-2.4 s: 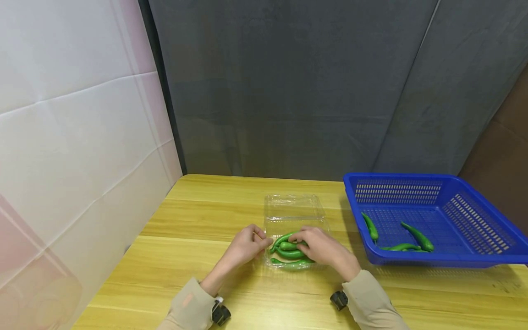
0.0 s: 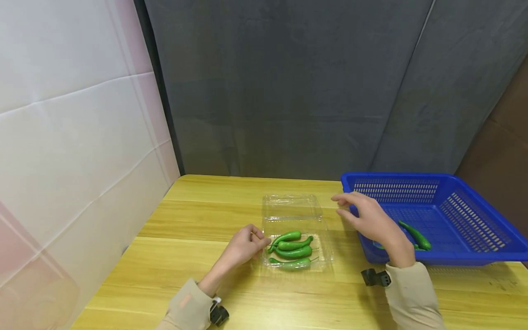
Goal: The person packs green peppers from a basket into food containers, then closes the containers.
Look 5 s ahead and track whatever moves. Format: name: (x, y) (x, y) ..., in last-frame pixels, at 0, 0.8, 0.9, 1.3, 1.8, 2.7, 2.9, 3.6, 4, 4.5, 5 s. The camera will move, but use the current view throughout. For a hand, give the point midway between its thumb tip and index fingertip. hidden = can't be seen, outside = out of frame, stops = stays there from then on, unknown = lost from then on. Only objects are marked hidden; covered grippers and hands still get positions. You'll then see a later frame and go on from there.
right hand: (322, 205) (341, 201) (343, 200) (347, 202) (356, 205) (363, 220) (363, 223) (364, 231) (365, 235) (368, 242) (369, 244)

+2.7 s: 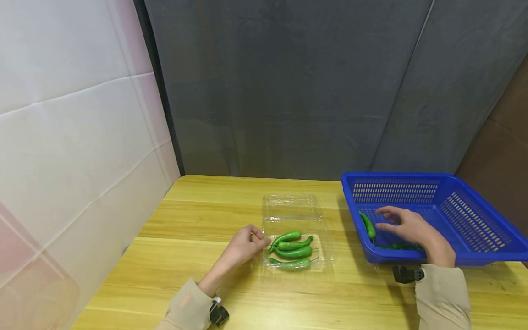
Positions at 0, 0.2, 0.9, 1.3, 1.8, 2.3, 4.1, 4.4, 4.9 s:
curved green pepper: (403, 246) (403, 246) (403, 246) (403, 246) (398, 247) (397, 246) (395, 234) (396, 225) (395, 212)
right hand: (363, 220) (363, 223) (365, 231) (366, 235) (368, 242) (369, 244) (384, 230) (386, 223) (385, 211)

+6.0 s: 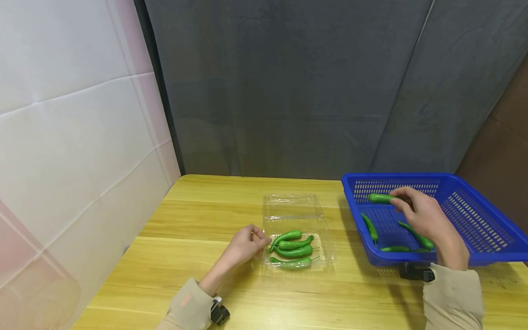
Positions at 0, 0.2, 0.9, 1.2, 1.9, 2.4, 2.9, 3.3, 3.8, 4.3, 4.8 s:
curved green pepper: (386, 199) (384, 197) (367, 196) (358, 196) (344, 199) (335, 201) (325, 204) (317, 207) (308, 213) (302, 219) (296, 224)
right hand: (376, 198) (374, 197) (356, 195) (347, 196) (332, 200) (323, 202) (313, 204) (306, 206) (298, 212) (292, 217) (287, 222)

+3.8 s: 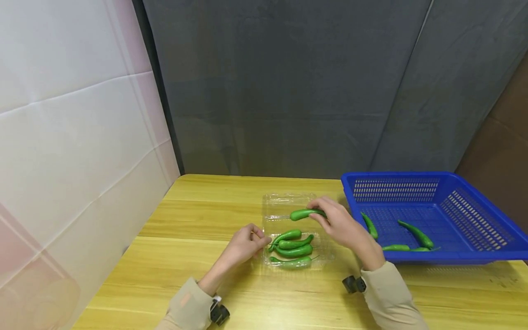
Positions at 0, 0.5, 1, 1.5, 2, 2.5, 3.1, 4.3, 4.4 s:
curved green pepper: (308, 213) (301, 218) (296, 224) (294, 229) (292, 234) stops
right hand: (297, 211) (291, 216) (287, 221) (284, 227) (282, 233) (280, 235) (282, 241) (284, 235) (284, 234)

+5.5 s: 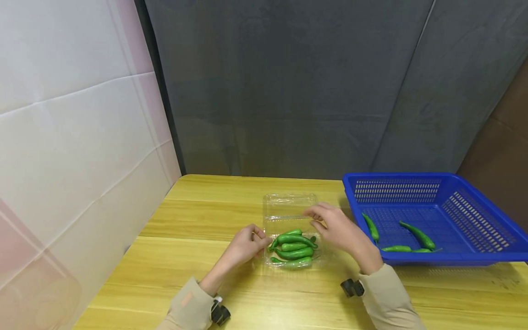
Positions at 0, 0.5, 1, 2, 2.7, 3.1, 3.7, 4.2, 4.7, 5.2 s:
right hand: (296, 218) (306, 210) (320, 201) (344, 193) (353, 193) (356, 197) (358, 205) (357, 212) (359, 221) (360, 231)

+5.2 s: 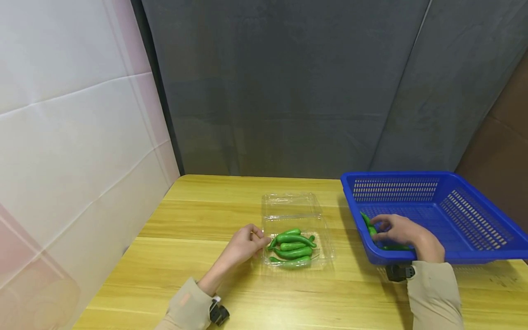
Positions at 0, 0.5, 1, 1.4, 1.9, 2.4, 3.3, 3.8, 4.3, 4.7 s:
straight tapered green pepper: (370, 225) (370, 227) (378, 229) (378, 228) (377, 225) (376, 212) (382, 201) (382, 194) (376, 191) (368, 189)
right hand: (359, 230) (359, 231) (361, 237) (362, 236) (366, 230) (370, 215) (379, 204) (380, 198) (375, 195) (369, 192)

